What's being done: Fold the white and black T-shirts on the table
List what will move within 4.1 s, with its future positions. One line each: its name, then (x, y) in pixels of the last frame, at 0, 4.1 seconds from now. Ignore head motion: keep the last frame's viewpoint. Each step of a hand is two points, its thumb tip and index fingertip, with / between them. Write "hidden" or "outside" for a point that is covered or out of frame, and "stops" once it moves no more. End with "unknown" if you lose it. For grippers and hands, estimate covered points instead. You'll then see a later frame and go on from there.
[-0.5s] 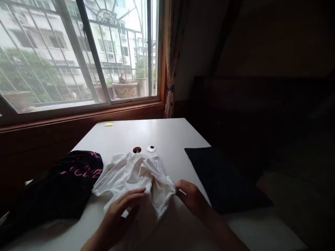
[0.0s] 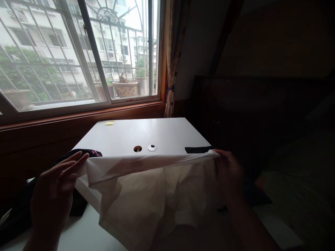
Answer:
white T-shirt: (154, 194) (148, 199)
right hand: (216, 155)/(213, 152) (174, 166)/(175, 160)

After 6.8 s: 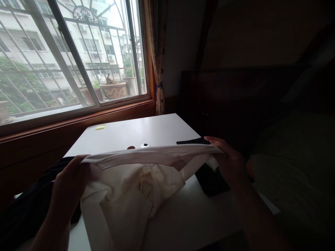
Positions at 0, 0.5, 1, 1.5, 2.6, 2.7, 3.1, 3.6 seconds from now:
white T-shirt: (137, 187) (148, 194) (160, 210) (144, 187) (137, 179) (136, 180) (140, 185) (141, 185)
left hand: (91, 163)/(91, 160) (120, 189)/(124, 184) (125, 196)/(131, 198) (104, 157)/(103, 159) (104, 228)/(109, 205) (104, 236)/(107, 208) (120, 243)/(124, 215) outside/(150, 223)
right hand: (208, 149)/(206, 150) (177, 172)/(172, 169) (192, 178)/(193, 182) (184, 143)/(182, 144) (147, 179)/(143, 176) (154, 174)/(151, 174) (174, 184)/(174, 186) (158, 231)/(152, 225)

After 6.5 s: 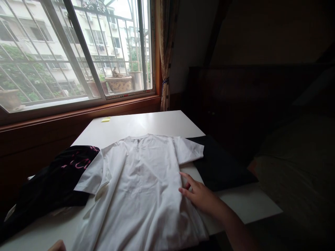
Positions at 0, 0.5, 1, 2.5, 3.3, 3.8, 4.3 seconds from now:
white T-shirt: (142, 188) (148, 189) (148, 190) (151, 187) stops
right hand: (181, 189)/(179, 173) (189, 194)/(182, 183) (199, 154)/(200, 150) (202, 128)/(204, 127) (212, 139)/(211, 148) (208, 155)/(207, 149) (212, 154)/(214, 150)

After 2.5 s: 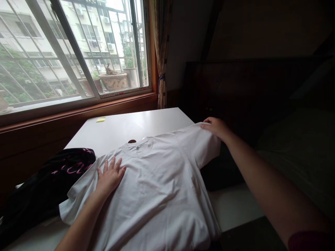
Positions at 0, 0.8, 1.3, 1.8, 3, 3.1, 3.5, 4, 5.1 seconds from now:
right hand: (200, 126)/(202, 125) (210, 137)/(210, 146) (207, 153)/(206, 147) (211, 152)/(212, 148) (149, 151)/(153, 142) (152, 149)/(156, 141) (154, 149)/(155, 142) (152, 148)/(153, 140) (163, 147)/(166, 140)

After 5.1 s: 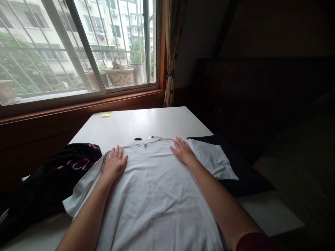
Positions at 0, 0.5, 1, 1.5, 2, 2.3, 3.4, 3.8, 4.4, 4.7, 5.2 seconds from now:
black T-shirt with pink lettering: (50, 180) (50, 180) (50, 180) (50, 180) (50, 180) (50, 180) hidden (58, 167) (54, 171) stops
right hand: (171, 147)/(173, 140) (171, 147)/(173, 140) (171, 148)/(172, 140) (160, 152)/(162, 143) (158, 149)/(161, 140) (158, 149)/(161, 140) unknown

